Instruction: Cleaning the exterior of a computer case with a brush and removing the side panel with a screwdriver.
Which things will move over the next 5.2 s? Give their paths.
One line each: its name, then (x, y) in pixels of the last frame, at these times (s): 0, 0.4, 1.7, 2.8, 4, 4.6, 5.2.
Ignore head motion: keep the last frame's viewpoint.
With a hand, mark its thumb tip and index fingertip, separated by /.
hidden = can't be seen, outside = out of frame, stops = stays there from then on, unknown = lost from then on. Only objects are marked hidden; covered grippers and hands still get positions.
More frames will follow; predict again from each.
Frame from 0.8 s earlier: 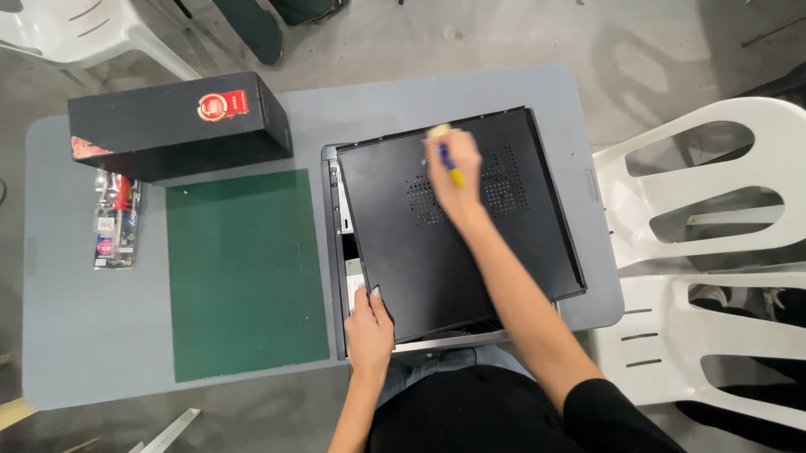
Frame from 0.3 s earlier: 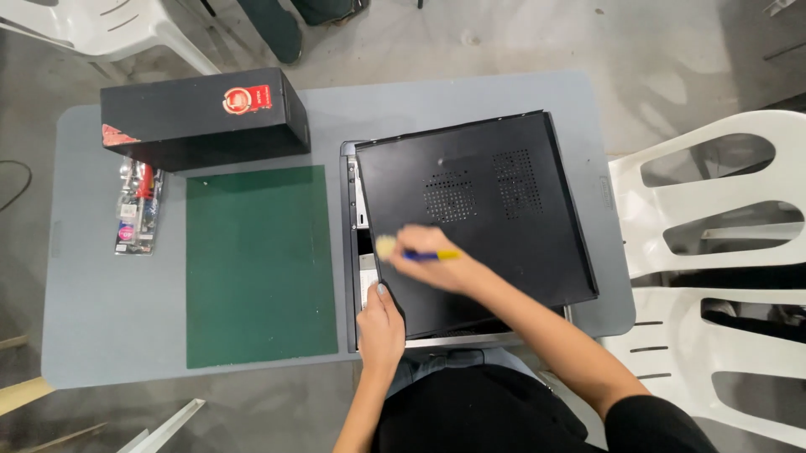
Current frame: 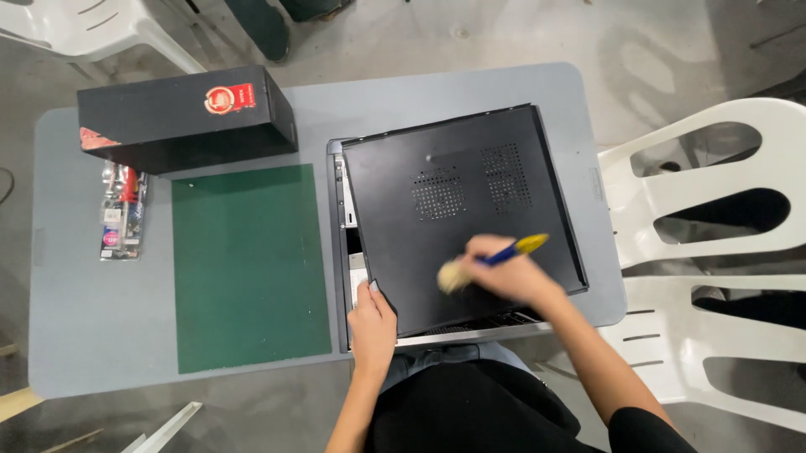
brush with blue and yellow handle: (494, 259) (466, 262) (579, 303) (416, 292) (495, 164) (386, 261) (451, 165)
right hand: (464, 262)/(474, 265) (449, 246)/(455, 262) (562, 289)/(568, 296) (394, 276)/(400, 279) (477, 149)/(481, 162) (375, 238)/(389, 242) (443, 152)/(450, 168)

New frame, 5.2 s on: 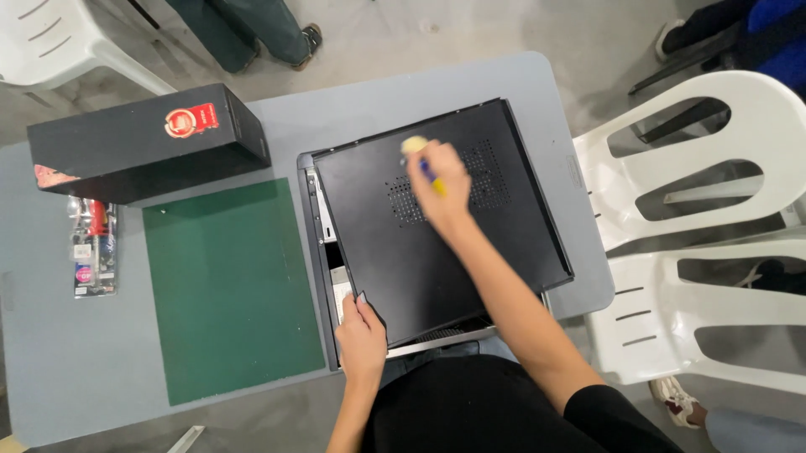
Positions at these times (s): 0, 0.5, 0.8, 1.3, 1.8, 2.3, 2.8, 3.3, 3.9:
black vented computer side panel: (442, 220) (442, 220) (444, 223) (442, 222) (443, 221) (443, 222) (442, 221) (441, 222) (507, 233)
brush with blue and yellow handle: (426, 167) (432, 199) (471, 152) (489, 172) (349, 237) (493, 194) (488, 262) (626, 238) (689, 279)
left hand: (359, 302)/(354, 295) (358, 303)/(361, 301) (360, 304)/(358, 298) (361, 304)/(356, 296) (358, 303)/(357, 296) (357, 304)/(358, 297) (358, 304)/(359, 298) (353, 303)/(362, 311) (384, 301)/(390, 319)
right hand: (416, 155)/(424, 171) (421, 183)/(425, 193) (463, 138)/(466, 152) (474, 153)/(476, 164) (336, 223)/(349, 230) (484, 175)/(481, 191) (465, 244)/(467, 249) (609, 234)/(594, 240) (636, 272)/(658, 303)

